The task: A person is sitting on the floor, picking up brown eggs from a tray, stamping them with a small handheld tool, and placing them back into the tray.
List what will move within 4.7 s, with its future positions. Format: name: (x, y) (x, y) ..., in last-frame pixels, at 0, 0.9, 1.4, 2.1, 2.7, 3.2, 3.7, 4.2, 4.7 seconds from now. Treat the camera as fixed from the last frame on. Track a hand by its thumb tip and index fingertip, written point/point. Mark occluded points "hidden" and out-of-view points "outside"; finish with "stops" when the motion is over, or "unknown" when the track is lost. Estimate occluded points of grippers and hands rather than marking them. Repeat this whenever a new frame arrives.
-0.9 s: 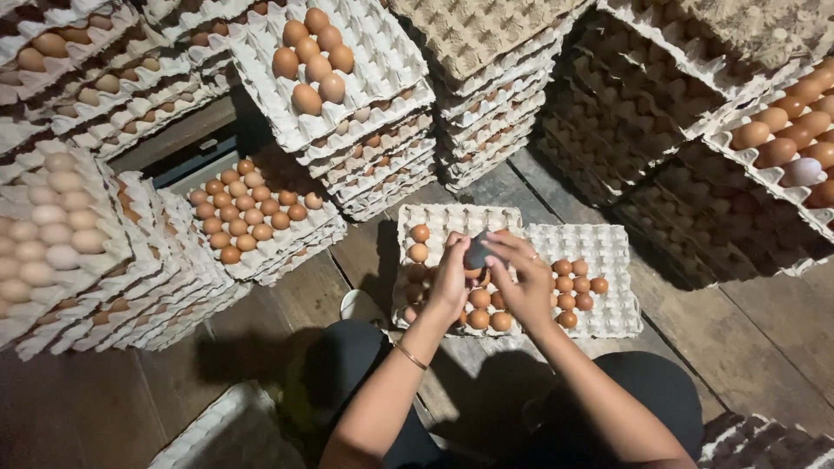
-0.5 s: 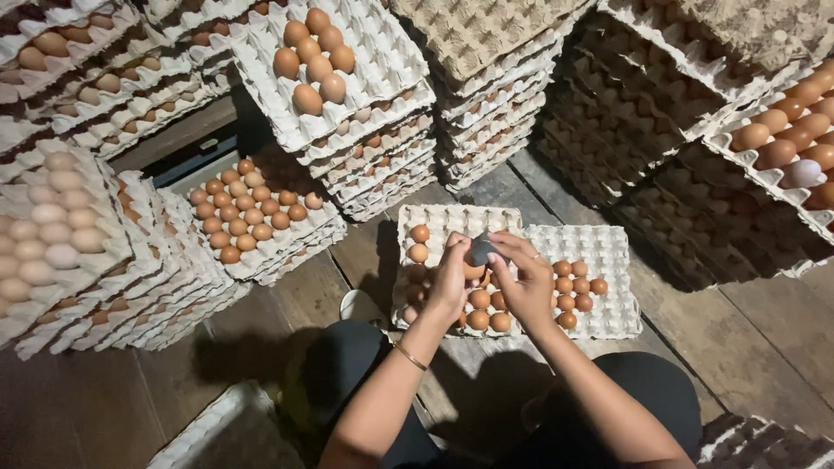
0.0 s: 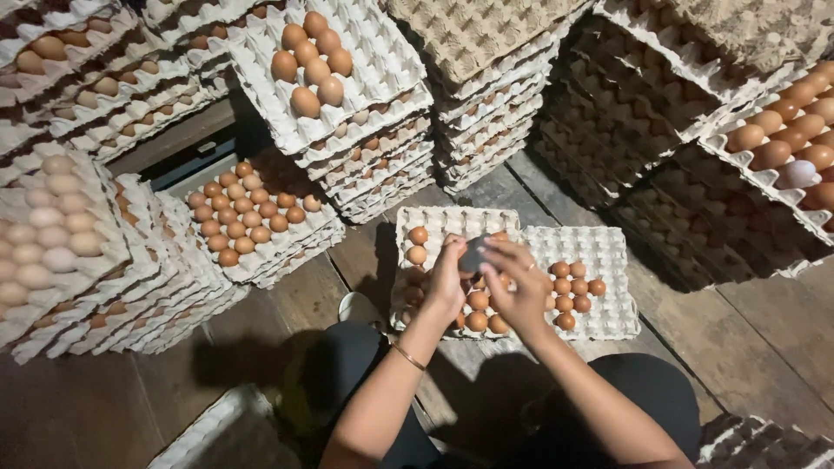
brown egg: (469, 263) (462, 246) (463, 250) (450, 249) (465, 264) (465, 261) (457, 248) (469, 248) (469, 256)
small dark gray handheld tool: (474, 254) (474, 245) (475, 247) (457, 258) (474, 248) (475, 245) (508, 219) (481, 237) (480, 236)
left hand: (459, 239)/(463, 245) (450, 223)/(469, 226) (451, 229)/(460, 240) (450, 230)/(451, 236) (455, 237)/(451, 238) (455, 235)/(450, 235) (444, 228)/(459, 225) (456, 223)/(478, 225) (460, 231)/(472, 235)
right hand: (481, 262)/(479, 253) (473, 253)/(469, 239) (477, 253)/(471, 241) (457, 276)/(452, 264) (481, 249)/(475, 242) (483, 246)/(476, 237) (519, 223)/(513, 216) (485, 244)/(480, 232) (484, 245)/(480, 236)

